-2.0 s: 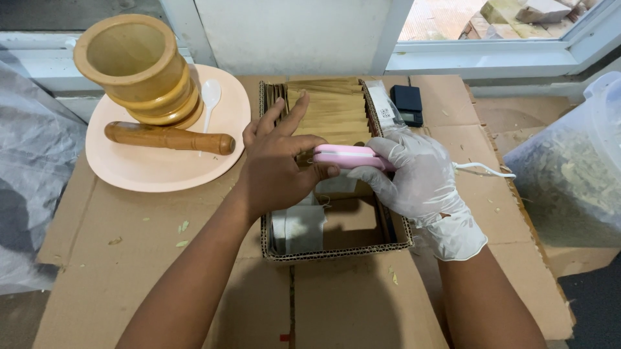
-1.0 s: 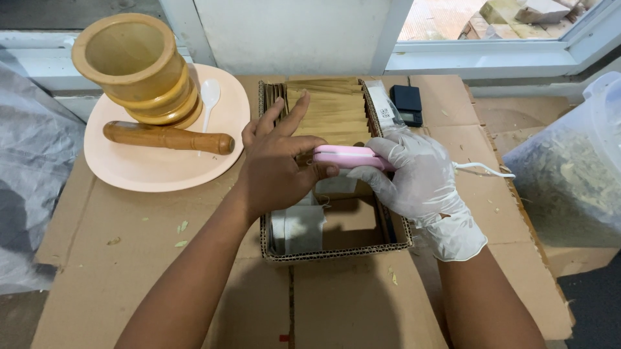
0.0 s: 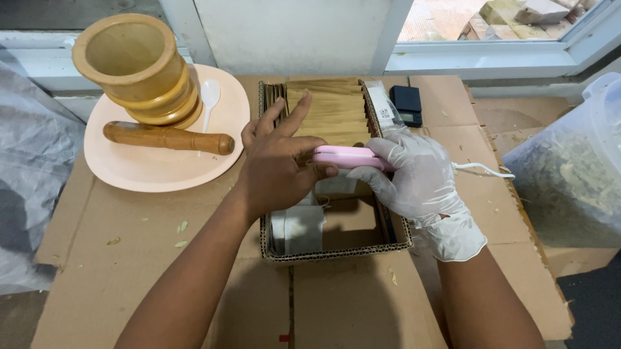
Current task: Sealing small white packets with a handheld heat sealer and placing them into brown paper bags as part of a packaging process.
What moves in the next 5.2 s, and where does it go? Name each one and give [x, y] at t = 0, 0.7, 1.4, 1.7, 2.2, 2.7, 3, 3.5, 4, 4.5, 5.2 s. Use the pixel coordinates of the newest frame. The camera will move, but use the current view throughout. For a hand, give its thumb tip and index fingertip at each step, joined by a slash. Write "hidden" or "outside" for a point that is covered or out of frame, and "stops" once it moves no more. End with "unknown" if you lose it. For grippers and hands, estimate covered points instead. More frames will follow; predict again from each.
pink handheld heat sealer: [381, 159] [382, 159] [385, 160] [399, 152] [470, 164] [477, 182] [478, 185] [471, 179] [478, 182] stops
small white tea packet: [335, 181] [335, 181] [340, 193] stops
small brown paper bag: hidden hidden hidden hidden [408, 185] [408, 185] [408, 185] [408, 185] [408, 185] [408, 169] [355, 145]
left hand: [338, 171]/[328, 160] [339, 173]/[324, 157] [344, 179]/[333, 132] [347, 178]/[332, 111] [424, 150]/[444, 112] [445, 162]/[447, 138] [443, 159]/[445, 145] [451, 176]/[460, 173] [421, 164]/[429, 153] [413, 143]/[426, 133] [333, 112]/[332, 93]
right hand: [348, 168]/[372, 160] [349, 168]/[372, 159] [356, 170]/[370, 146] [378, 166]/[384, 128] [448, 169]/[474, 154] [462, 178]/[489, 176] [464, 175]/[489, 178] [457, 170]/[478, 152] [441, 158]/[445, 148] [413, 171]/[422, 153] [395, 148]/[397, 123]

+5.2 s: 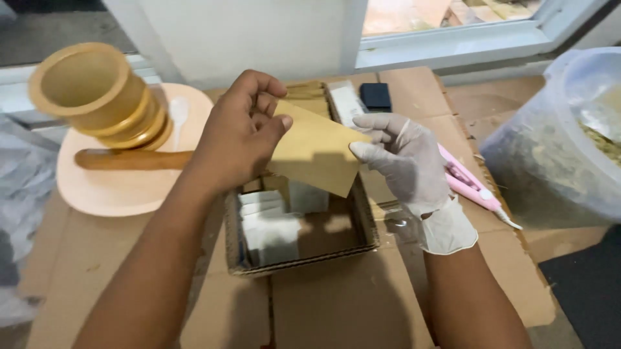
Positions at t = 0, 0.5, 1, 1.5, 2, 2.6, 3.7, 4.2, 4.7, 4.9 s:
small brown paper bag: [312, 148] [291, 187] [282, 160] [284, 163] [283, 163] [287, 160] [280, 171] [280, 165] stops
left hand: [286, 118]/[283, 99] [300, 228]/[310, 142] [301, 187]/[292, 125] [310, 184]/[312, 134] [318, 182]/[315, 149] [313, 193]/[310, 156] [299, 176]/[297, 153] [324, 184]/[299, 128] [317, 195]/[295, 131] [314, 186]/[286, 131]
right hand: [355, 148]/[358, 122] [309, 168]/[309, 143] [320, 164]/[324, 125] [314, 166]/[317, 132] [313, 163]/[322, 130] [313, 165]/[320, 130] [317, 162]/[313, 161] [311, 169]/[317, 173] [312, 163]/[314, 169] [314, 163]/[313, 168]

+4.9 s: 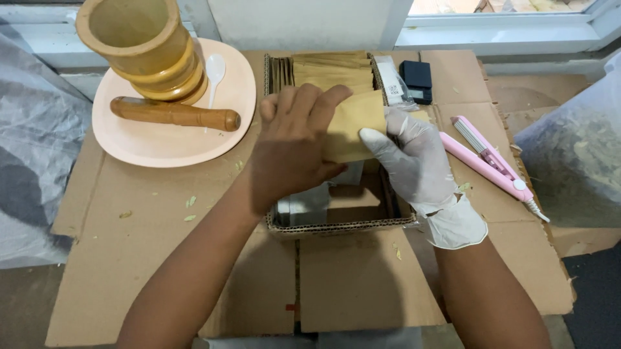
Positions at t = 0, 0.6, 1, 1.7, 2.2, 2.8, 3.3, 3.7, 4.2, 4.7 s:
small white tea packet: [346, 172] [346, 172] [346, 172] [346, 172] [346, 172] [346, 172] [346, 172] [346, 172] [346, 172] [359, 139]
small brown paper bag: [336, 128] [334, 119] [338, 121] [333, 123] [331, 122] [324, 123] [323, 122] [322, 117] stops
left hand: [358, 157]/[342, 96] [358, 158]/[324, 82] [359, 157]/[329, 87] [350, 146]/[331, 86] [351, 154]/[336, 81] [342, 153]/[331, 86] [337, 148]/[329, 86] [340, 141]/[323, 78] [337, 137]/[324, 75] [333, 141]/[323, 74]
right hand: [367, 131]/[362, 137] [341, 144]/[346, 144] [348, 135]/[341, 118] [348, 138]/[343, 126] [339, 145]/[335, 125] [338, 133]/[355, 149] [340, 142]/[332, 128] [376, 133]/[358, 114] [347, 151]/[363, 138] [367, 121]/[372, 128]

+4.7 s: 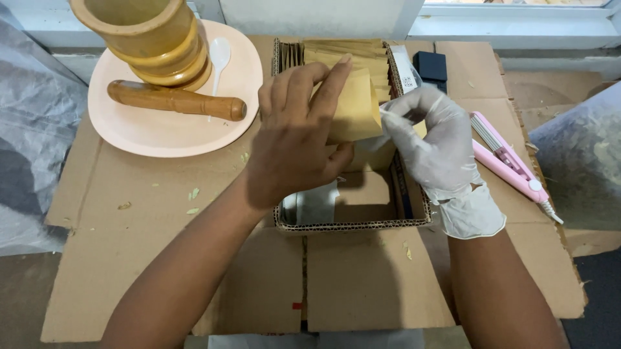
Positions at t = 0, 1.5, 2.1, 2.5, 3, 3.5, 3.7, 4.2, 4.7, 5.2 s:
small white tea packet: [378, 134] [417, 94] [411, 93] [421, 90] [413, 92] [389, 93] [385, 91] stops
small brown paper bag: [336, 107] [342, 119] [341, 122] [345, 121] [347, 124] [341, 124] [339, 124] [335, 120] stops
left hand: [349, 136]/[344, 62] [368, 151]/[349, 77] [361, 165]/[350, 84] [370, 155]/[357, 81] [373, 161]/[350, 83] [367, 168]/[341, 85] [367, 169]/[338, 85] [372, 152]/[337, 75] [353, 153]/[337, 73] [357, 153]/[339, 74]
right hand: [387, 115]/[391, 123] [430, 99]/[456, 70] [409, 113]/[446, 73] [415, 110]/[453, 72] [402, 114]/[435, 82] [380, 122]/[403, 87] [375, 130]/[392, 91] [373, 135]/[385, 97] [370, 137]/[383, 102] [366, 141]/[379, 102]

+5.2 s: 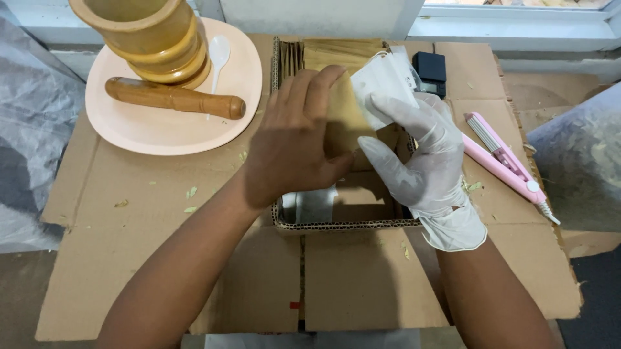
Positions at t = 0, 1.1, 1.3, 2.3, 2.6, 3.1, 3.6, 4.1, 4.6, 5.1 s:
small white tea packet: [384, 92] [367, 109] [374, 103] [368, 105] [365, 107] [364, 109] [358, 115] hidden hidden hidden
left hand: [357, 152]/[339, 72] [343, 148]/[339, 76] [352, 152]/[343, 75] [368, 144]/[342, 79] [340, 146]/[341, 81] [363, 148]/[348, 79] [350, 153]/[343, 83] [353, 155]/[346, 84] [355, 150]/[342, 83] [356, 149]/[341, 82]
right hand: [366, 141]/[379, 101] [345, 162]/[366, 87] [347, 153]/[372, 81] [341, 144]/[388, 59] [336, 140]/[388, 51] [349, 131]/[404, 52] [347, 134]/[380, 59] [344, 133]/[381, 61] [341, 133]/[378, 65] [347, 130]/[377, 70]

